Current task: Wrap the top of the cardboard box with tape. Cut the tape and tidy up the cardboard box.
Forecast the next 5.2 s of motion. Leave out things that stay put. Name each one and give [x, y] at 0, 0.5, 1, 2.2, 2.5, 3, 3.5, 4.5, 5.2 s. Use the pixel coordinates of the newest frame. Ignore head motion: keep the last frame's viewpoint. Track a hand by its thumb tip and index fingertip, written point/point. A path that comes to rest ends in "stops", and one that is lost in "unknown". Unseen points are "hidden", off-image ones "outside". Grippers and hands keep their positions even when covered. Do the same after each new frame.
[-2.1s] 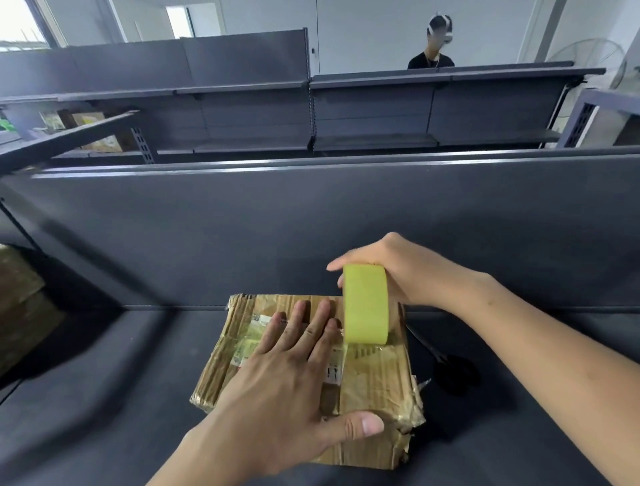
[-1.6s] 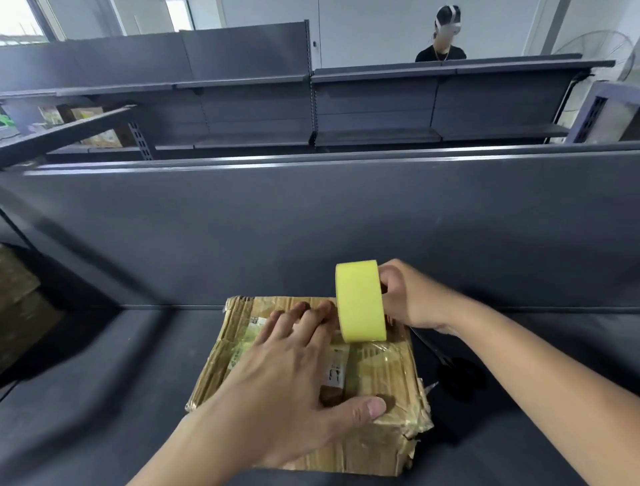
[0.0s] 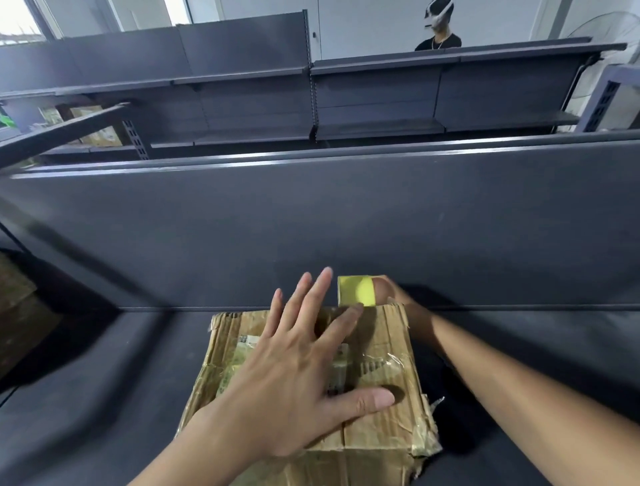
brown cardboard box: [310, 396] [307, 398] [305, 408] [311, 389] [309, 401] [297, 407] [326, 399] stops
yellow tape roll: hidden hidden [350, 295] [329, 282] [329, 282] [329, 282] [364, 304] [351, 295] [357, 298]
black-handled scissors: [458, 374] [458, 374] [458, 374] [458, 374] [458, 374] [453, 363] [448, 362] [479, 337] [449, 309]
left hand: [394, 400]/[367, 296] [402, 436]/[364, 353] [399, 454]/[365, 366] [400, 402]/[378, 336] [374, 421]/[372, 329] outside/[331, 403] [371, 296]/[333, 317] [351, 313]/[339, 326] [351, 300]/[344, 310]

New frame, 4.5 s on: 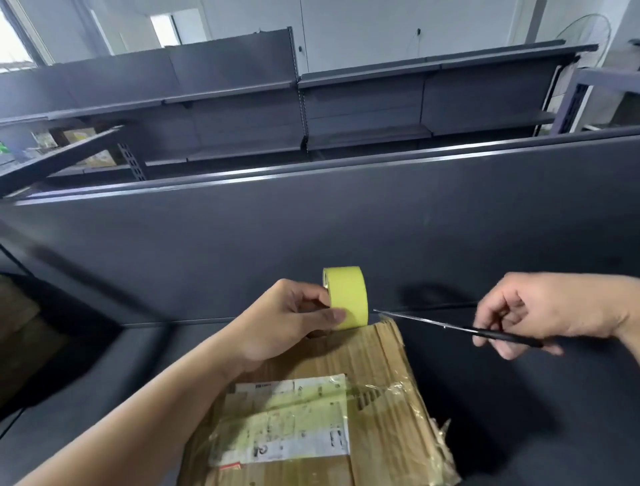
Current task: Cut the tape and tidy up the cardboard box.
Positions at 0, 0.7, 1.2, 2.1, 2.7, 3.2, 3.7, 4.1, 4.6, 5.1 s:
yellow tape roll: [345, 297] [351, 300] [348, 299] [349, 293] [349, 292] [348, 291] [323, 281] [322, 288] [257, 327] [248, 328]
black-handled scissors: [465, 330] [435, 304] [431, 301] [445, 294] [411, 303] [385, 309] [424, 310] hidden hidden hidden
left hand: [345, 314]/[335, 327] [345, 302]/[339, 311] [346, 303]/[337, 303] [349, 302]/[333, 301] [348, 304]/[333, 303] [348, 303]/[333, 304] [328, 285]/[312, 288] [324, 293]/[307, 300] [247, 329]/[252, 334] [241, 342]/[243, 352]
right hand: [494, 356]/[483, 353] [453, 323]/[451, 317] [456, 318]/[448, 316] [473, 309]/[468, 306] [433, 315]/[435, 321] [407, 322]/[419, 323] [450, 339]/[452, 334] [408, 352]/[425, 341] [412, 349]/[419, 334] [421, 336]/[416, 344]

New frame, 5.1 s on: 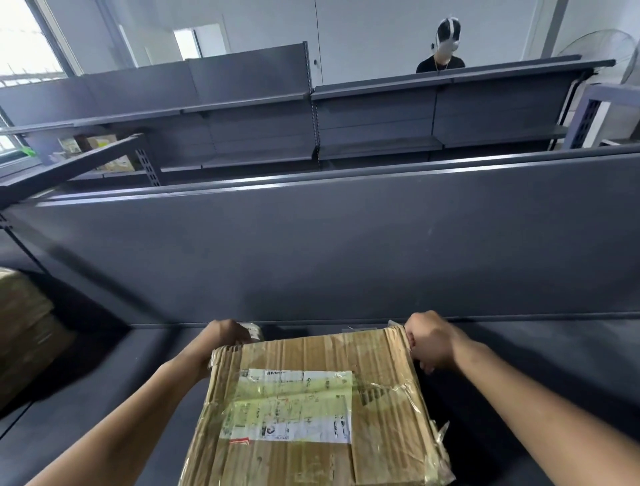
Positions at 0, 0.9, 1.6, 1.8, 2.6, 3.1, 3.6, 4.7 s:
brown cardboard box: [314, 411] [322, 379] [328, 381] [328, 381] [330, 377] [330, 375] [330, 374] [333, 371]
yellow tape roll: [250, 333] [233, 346] stops
left hand: [243, 346]/[244, 356] [256, 454]/[253, 341] [281, 413]/[253, 343] [268, 415]/[256, 344] [270, 412]/[259, 344] [270, 414]/[257, 343] [277, 412]/[258, 343] [264, 374]/[270, 358]
right hand: [424, 349]/[418, 356] [402, 438]/[384, 324] [373, 385]/[393, 309] [367, 380]/[390, 303] [345, 331]/[370, 301] [355, 319]/[363, 298] [367, 336]/[368, 302] [399, 332]/[410, 344]

